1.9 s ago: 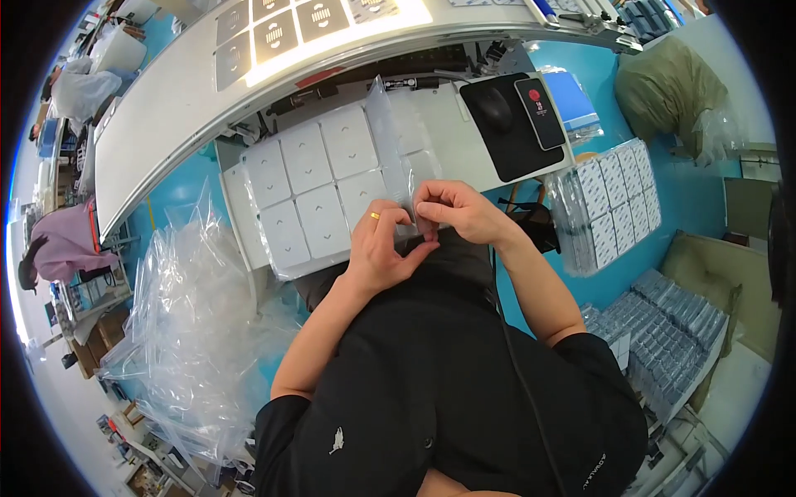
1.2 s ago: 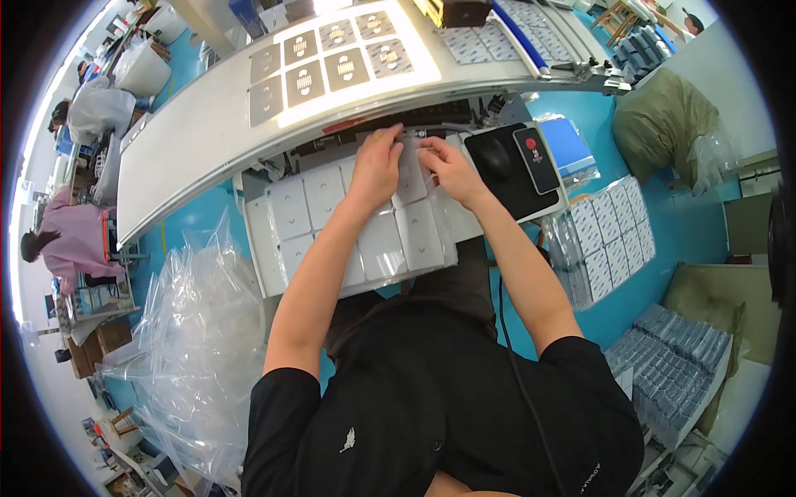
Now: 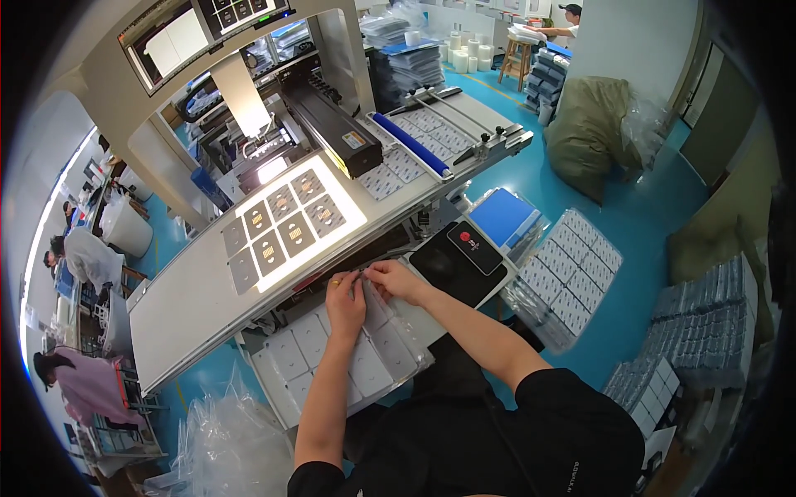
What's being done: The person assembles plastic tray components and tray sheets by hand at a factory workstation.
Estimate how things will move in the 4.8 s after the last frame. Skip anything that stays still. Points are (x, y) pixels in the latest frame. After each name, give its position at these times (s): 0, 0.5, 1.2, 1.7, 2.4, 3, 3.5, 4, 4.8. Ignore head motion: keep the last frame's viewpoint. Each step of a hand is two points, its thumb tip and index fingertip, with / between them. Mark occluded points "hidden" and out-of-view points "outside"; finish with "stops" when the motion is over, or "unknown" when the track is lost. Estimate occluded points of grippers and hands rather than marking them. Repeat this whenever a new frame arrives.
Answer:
left hand: (362, 281)/(360, 273) (363, 281)/(361, 274) (358, 281)/(357, 278) (362, 278)/(358, 277) (354, 280)/(355, 269) (354, 279)/(353, 269) (354, 281)/(352, 271) (354, 284)/(347, 270) (357, 311)/(339, 288)
right hand: (368, 271)/(370, 283) (372, 270)/(370, 282) (371, 272)/(372, 282) (367, 270)/(367, 282) (361, 272)/(361, 283) (359, 270)/(359, 282) (358, 273)/(358, 283) (353, 276)/(354, 287) (350, 302)/(356, 308)

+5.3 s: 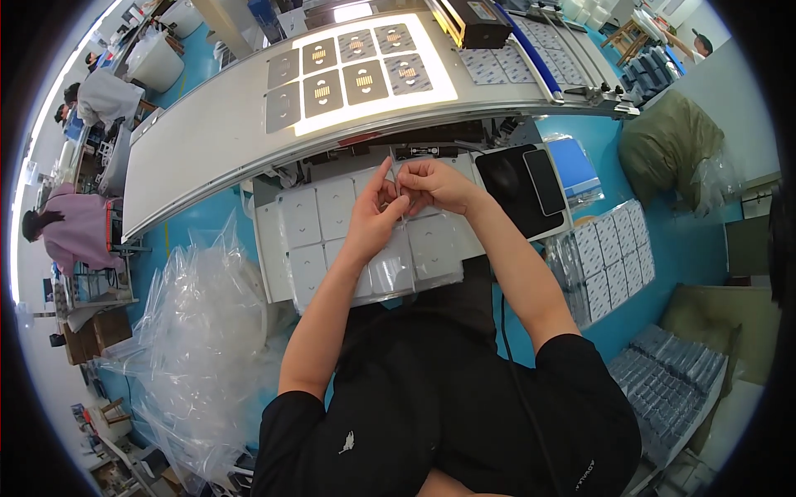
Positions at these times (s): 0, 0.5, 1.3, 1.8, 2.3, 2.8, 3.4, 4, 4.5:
left hand: (409, 200)/(393, 162) (409, 198)/(394, 161) (404, 184)/(400, 164) (408, 183)/(405, 178) (408, 181)/(409, 188) (435, 185)/(430, 190) (431, 187)/(422, 187) (428, 175)/(419, 177) (424, 171)/(419, 170)
right hand: (405, 174)/(404, 189) (403, 178)/(402, 190) (406, 182)/(406, 190) (408, 177)/(410, 186) (409, 179)/(413, 186) (445, 184)/(448, 191) (437, 187)/(440, 195) (433, 184)/(437, 194) (433, 183)/(433, 191)

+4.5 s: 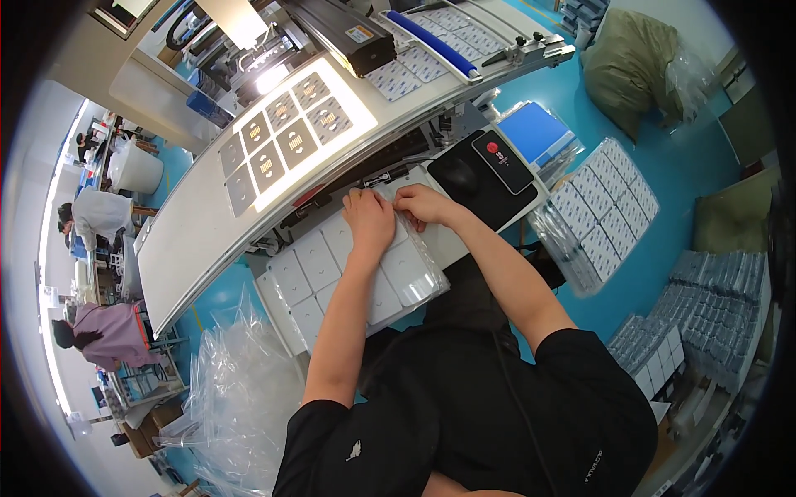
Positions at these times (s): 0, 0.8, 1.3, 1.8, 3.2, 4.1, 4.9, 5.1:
clear plastic bag: (351, 271) (354, 267) (355, 268) (355, 270) (353, 271) (357, 284) (337, 313) (328, 340)
left hand: (384, 198)/(380, 199) (382, 199)/(374, 199) (384, 195)/(374, 204) (368, 248)/(363, 254) (390, 269)/(395, 265) (359, 252)/(341, 239) (314, 364)/(301, 349) (315, 386)/(300, 371)
right hand: (398, 206)/(401, 213) (389, 198)/(394, 203) (389, 197)/(399, 205) (389, 197)/(397, 199) (417, 237)/(429, 240) (342, 253)/(327, 219) (349, 256)/(326, 225) (349, 260)/(325, 230)

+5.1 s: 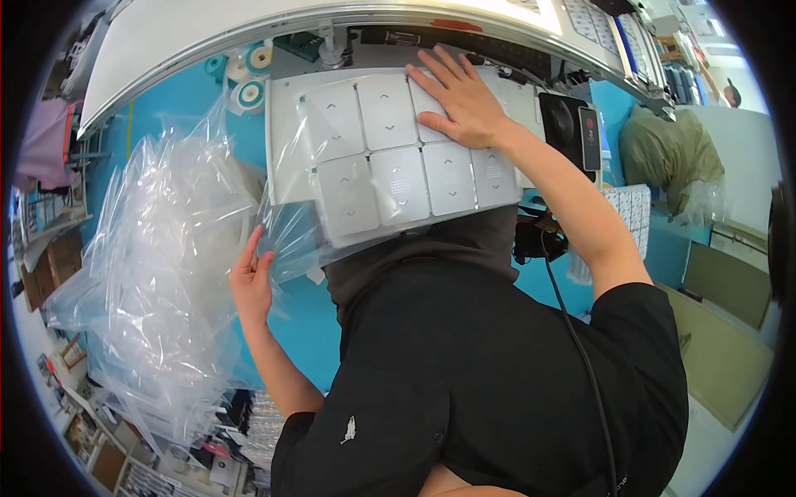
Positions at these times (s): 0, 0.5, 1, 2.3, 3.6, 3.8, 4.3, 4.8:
clear plastic bag: (317, 199) (309, 363) (88, 397) hidden hidden hidden hidden hidden
grey eight-panel sheet: (417, 147) (417, 147) (415, 150) (429, 158) outside outside outside outside
left hand: (274, 255)/(261, 228) (291, 382)/(295, 382) (107, 332)/(83, 342) (349, 230)/(379, 224) (145, 53)/(146, 48) (157, 48)/(159, 43) (201, 35)/(154, 51) (189, 33)/(148, 48)
right hand: (422, 116)/(414, 69) (422, 113)/(410, 68) (460, 110)/(471, 73) (511, 155)/(500, 152) (527, 157)/(522, 159) unknown

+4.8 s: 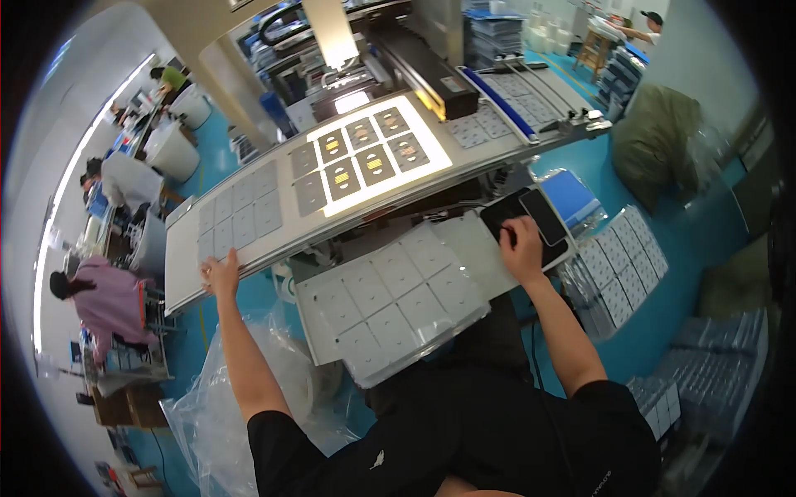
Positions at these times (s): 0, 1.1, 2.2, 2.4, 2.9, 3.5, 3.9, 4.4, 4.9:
grey eight-panel sheet: (236, 214) (267, 200) stops
panel sheet with blue-printed backing: (498, 112) (498, 112) (498, 112) (498, 112) (498, 112) (498, 112) (498, 112) (498, 112) (522, 112)
left hand: (237, 251)/(210, 258) (475, 325)/(464, 295) (460, 333)/(453, 296) (471, 331)/(473, 300) (480, 324)/(480, 303) (483, 325)/(484, 306) (488, 321)/(486, 306) (484, 323)/(476, 303) (484, 327)/(474, 305)
right hand: (509, 234)/(512, 226) (502, 229)/(502, 217) (503, 227)/(509, 211) stops

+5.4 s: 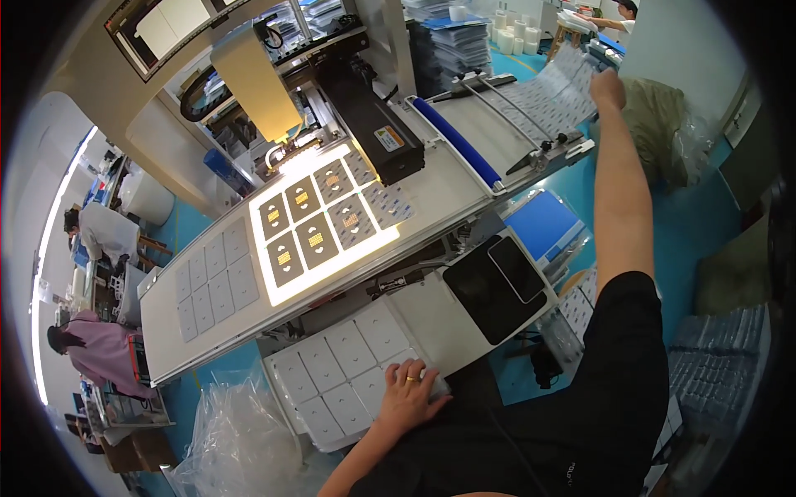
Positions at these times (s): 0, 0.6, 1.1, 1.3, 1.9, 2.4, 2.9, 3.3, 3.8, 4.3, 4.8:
panel sheet with blue-printed backing: (547, 102) (679, 219) (616, 296) (611, 298) (606, 296) (604, 321) stops
left hand: (451, 397)/(440, 372) (450, 392)/(444, 364) (448, 393)/(442, 366) (449, 393)/(443, 365) (447, 391)/(439, 365) (450, 386)/(444, 379) (442, 391)/(436, 385) (439, 394)/(431, 380) (443, 393)/(433, 381) (446, 392)/(432, 381) (442, 392)/(437, 389)
right hand: (601, 75)/(610, 77) (710, 160)/(716, 157) (667, 278)/(668, 279) (663, 283)/(664, 283) (657, 279)/(661, 281) (525, 329)/(523, 323) (448, 370)/(449, 374) (447, 371)/(451, 368) (447, 362)/(453, 360) (441, 369)/(447, 378) (450, 384)/(452, 387)

